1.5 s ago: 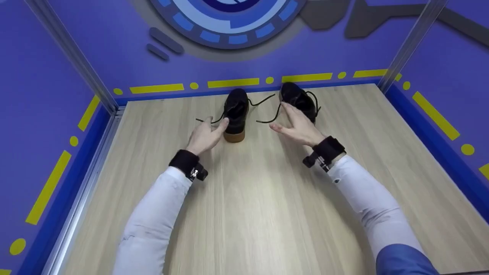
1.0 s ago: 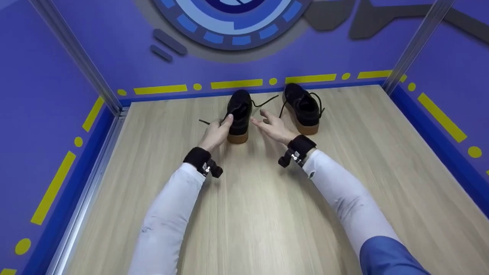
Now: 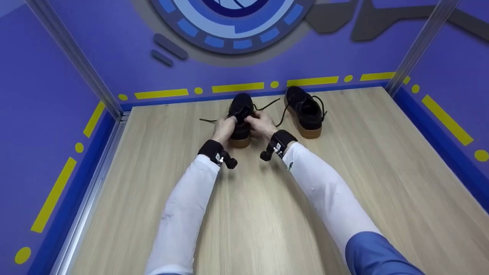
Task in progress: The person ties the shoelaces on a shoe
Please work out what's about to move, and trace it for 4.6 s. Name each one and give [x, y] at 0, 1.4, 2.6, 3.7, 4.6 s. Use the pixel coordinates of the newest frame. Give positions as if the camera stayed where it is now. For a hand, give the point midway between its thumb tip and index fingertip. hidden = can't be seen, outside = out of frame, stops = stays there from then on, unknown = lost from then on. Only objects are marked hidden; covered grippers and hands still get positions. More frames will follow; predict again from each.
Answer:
black shoe with brown sole: [241, 120] [246, 126] [254, 153] [255, 171] [256, 173]
black shoelace: [241, 112] [246, 117] [253, 144] [253, 161] [254, 159]
left hand: [239, 123] [246, 127] [256, 156] [257, 175] [251, 153]
right hand: [249, 119] [254, 125] [265, 150] [265, 170] [270, 155]

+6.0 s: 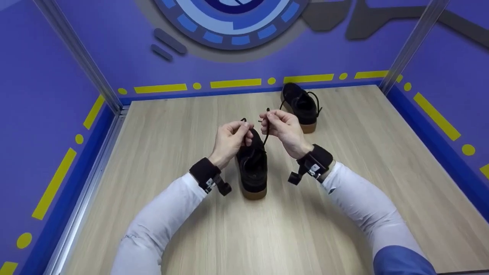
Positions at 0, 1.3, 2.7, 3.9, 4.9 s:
black shoelace: [256, 142] [257, 129] [252, 129] stops
left hand: [255, 129] [265, 132] [257, 128] stops
right hand: [266, 119] [254, 115] [258, 123] [260, 138] [260, 138]

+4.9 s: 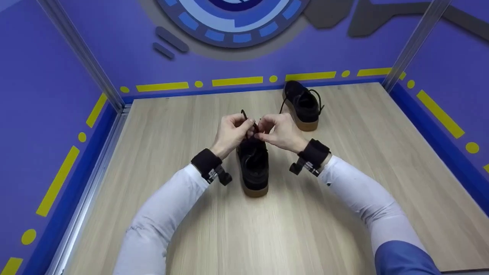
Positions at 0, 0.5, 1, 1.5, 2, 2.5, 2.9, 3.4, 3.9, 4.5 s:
left hand: [257, 127] [257, 128] [259, 128] [259, 129] [261, 129] [253, 118] [243, 114] stops
right hand: [261, 136] [256, 135] [259, 127] [261, 119] [264, 119] [271, 112] [273, 107] [275, 106] [276, 106] [280, 107]

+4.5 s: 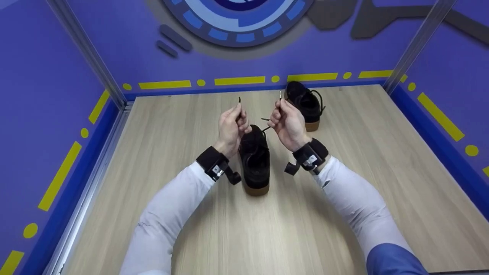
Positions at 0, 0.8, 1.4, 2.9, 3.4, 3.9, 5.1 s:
black shoelace: [258, 132] [256, 133] [256, 136] [254, 140] [254, 142] [254, 144] [254, 146]
left hand: [245, 114] [240, 114] [237, 116] [230, 123] [229, 125] [229, 129] [223, 133]
right hand: [282, 106] [285, 108] [289, 109] [297, 114] [299, 115] [302, 116] [306, 121]

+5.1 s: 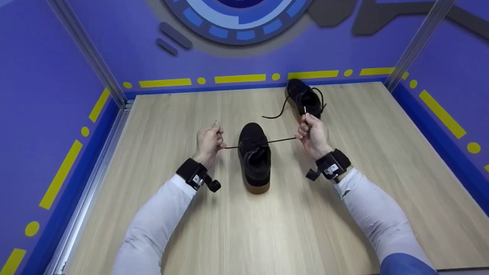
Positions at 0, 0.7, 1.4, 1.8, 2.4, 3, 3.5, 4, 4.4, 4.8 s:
left hand: [223, 131] [224, 129] [239, 139] [249, 153] [246, 156] [253, 156] [255, 156] [255, 145] [260, 135] [265, 136]
right hand: [307, 119] [308, 119] [293, 124] [279, 138] [281, 138] [278, 142] [275, 151] [277, 154] stops

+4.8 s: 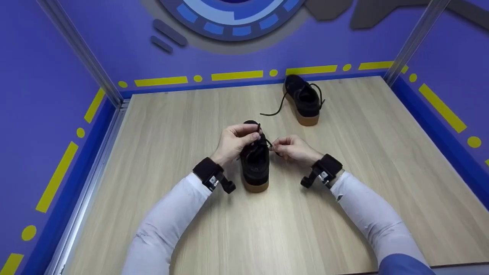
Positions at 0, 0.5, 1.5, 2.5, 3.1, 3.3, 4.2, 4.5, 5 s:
right hand: [274, 153] [276, 150] [283, 131] [256, 111] [262, 120] [263, 125] [261, 134] [264, 135] [270, 139]

